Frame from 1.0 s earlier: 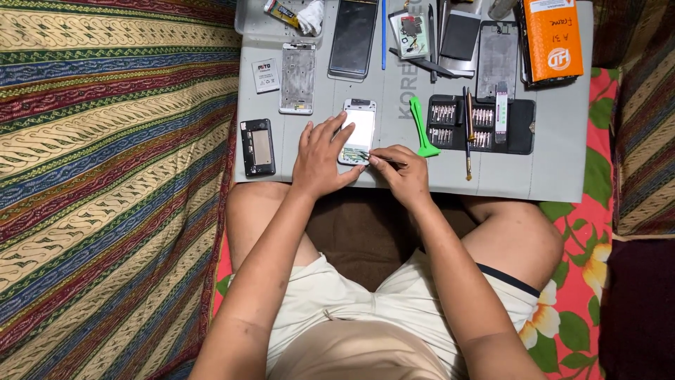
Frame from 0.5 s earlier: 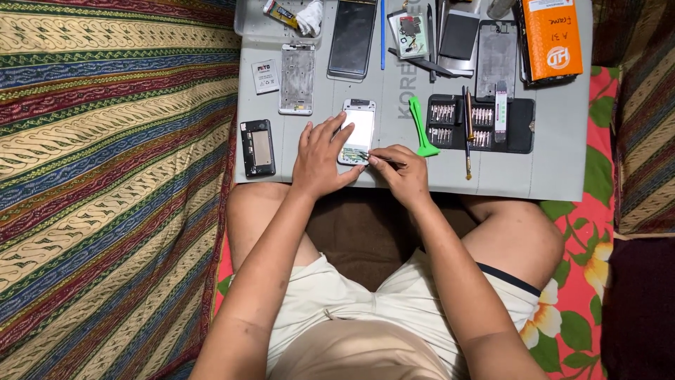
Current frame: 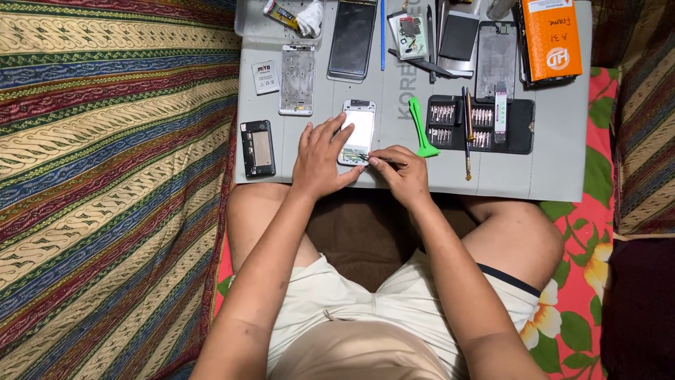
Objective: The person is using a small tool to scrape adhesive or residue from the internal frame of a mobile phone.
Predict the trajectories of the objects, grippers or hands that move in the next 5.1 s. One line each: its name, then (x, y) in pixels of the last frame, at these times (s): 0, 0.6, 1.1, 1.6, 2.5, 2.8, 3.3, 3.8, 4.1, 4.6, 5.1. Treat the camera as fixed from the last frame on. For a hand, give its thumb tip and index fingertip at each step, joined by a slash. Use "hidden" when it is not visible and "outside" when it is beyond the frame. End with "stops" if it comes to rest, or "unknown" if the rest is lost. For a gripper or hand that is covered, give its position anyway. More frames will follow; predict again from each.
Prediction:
metal tweezers: (383, 159) (383, 160) (382, 160) (383, 159) (392, 156) (410, 153) (402, 142) (392, 145) (382, 150) stops
right hand: (371, 160)/(370, 156) (370, 161)/(370, 156) (370, 161)/(370, 155) (370, 161)/(370, 155) (377, 156)/(376, 149) (394, 149)/(392, 137) (396, 145)/(389, 134) (386, 153)/(384, 128) (388, 157)/(387, 130) (387, 149)/(390, 139) (388, 161)/(387, 136)

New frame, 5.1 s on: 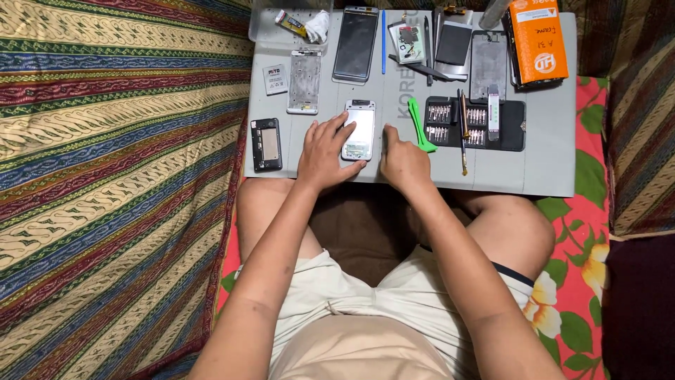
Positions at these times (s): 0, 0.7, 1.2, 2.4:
metal tweezers: (384, 145) hidden hidden (397, 133)
left hand: (366, 164)/(355, 125) (366, 164)/(354, 125) (367, 165)/(355, 125) (389, 157)/(400, 154)
right hand: (391, 152)/(390, 130) (391, 150)/(387, 136) (390, 136)/(397, 123) (352, 205)/(345, 158)

